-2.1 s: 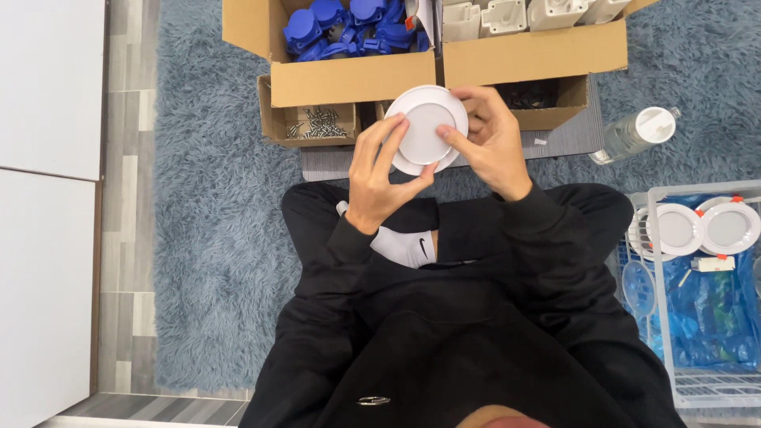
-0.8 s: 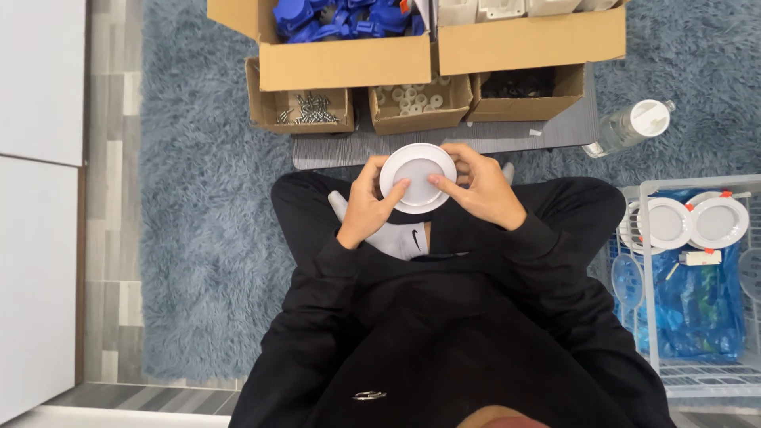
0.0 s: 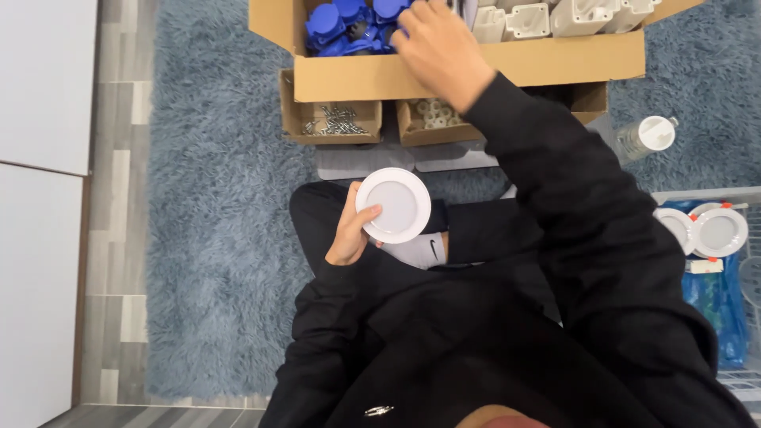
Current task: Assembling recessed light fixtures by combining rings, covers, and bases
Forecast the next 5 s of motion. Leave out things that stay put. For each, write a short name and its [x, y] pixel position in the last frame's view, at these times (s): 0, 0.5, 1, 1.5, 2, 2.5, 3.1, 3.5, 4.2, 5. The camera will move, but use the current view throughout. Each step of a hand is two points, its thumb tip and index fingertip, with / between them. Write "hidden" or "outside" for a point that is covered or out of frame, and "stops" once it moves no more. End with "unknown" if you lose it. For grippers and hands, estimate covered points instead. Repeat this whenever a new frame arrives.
white round light ring with diffuser cover: [392, 204] [395, 175] [438, 96] [433, 81] [443, 72] [449, 58] stops
grey finned light base with orange clips: [438, 5] [421, 1] [452, 37] [491, 83] [485, 108] [482, 126] [472, 123] [460, 92] [451, 71] [450, 65]
left hand: [376, 208]/[372, 196] [381, 183]/[379, 149] [413, 97]/[408, 58] [413, 77]/[408, 46] [425, 69]/[417, 47] [473, 149]/[465, 95] [459, 139]/[453, 93] [444, 101]/[440, 71] [438, 84]/[431, 57] [433, 74]/[428, 51]
right hand: [409, 41]/[409, 38] [437, 9]/[443, 14] unknown

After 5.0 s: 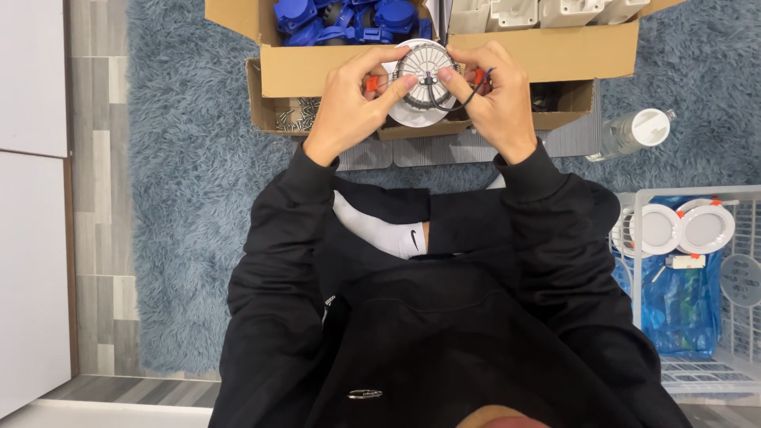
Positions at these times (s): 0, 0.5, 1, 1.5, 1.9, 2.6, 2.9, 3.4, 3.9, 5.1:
white round light ring with diffuser cover: [419, 86] [419, 86] [419, 86] [419, 86] [419, 86] [423, 86] [428, 85] [429, 191] [440, 282] [454, 301]
grey finned light base with orange clips: [427, 77] [423, 81] [419, 80] [420, 83] [421, 84] [420, 89] [422, 86] [405, 186] [419, 256] [434, 273]
left hand: [411, 83]/[406, 57] [413, 83]/[406, 61] [409, 81]/[400, 59] [409, 83]/[401, 63] [410, 81]/[400, 63] [422, 119]/[430, 66] [422, 115]/[430, 63] [420, 214]/[407, 165] [431, 289]/[432, 234] [446, 301]/[444, 250]
right hand: [443, 75]/[448, 57] [438, 81]/[444, 63] [435, 79]/[440, 64] [434, 83]/[441, 69] [434, 84]/[442, 71] [433, 85]/[440, 70] [433, 86]/[441, 65] [433, 216]/[433, 156] [424, 304]/[430, 199] [442, 312]/[448, 217]

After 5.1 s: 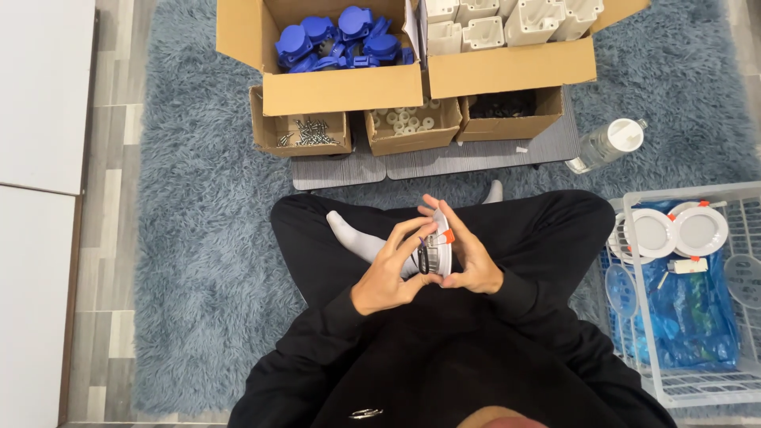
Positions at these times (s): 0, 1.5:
white round light ring with diffuser cover: [444, 244] [476, 227]
grey finned light base with orange clips: [429, 250] [487, 230]
left hand: [443, 276]/[436, 223] [436, 250]/[434, 200]
right hand: [440, 287]/[439, 198] [504, 220]/[493, 213]

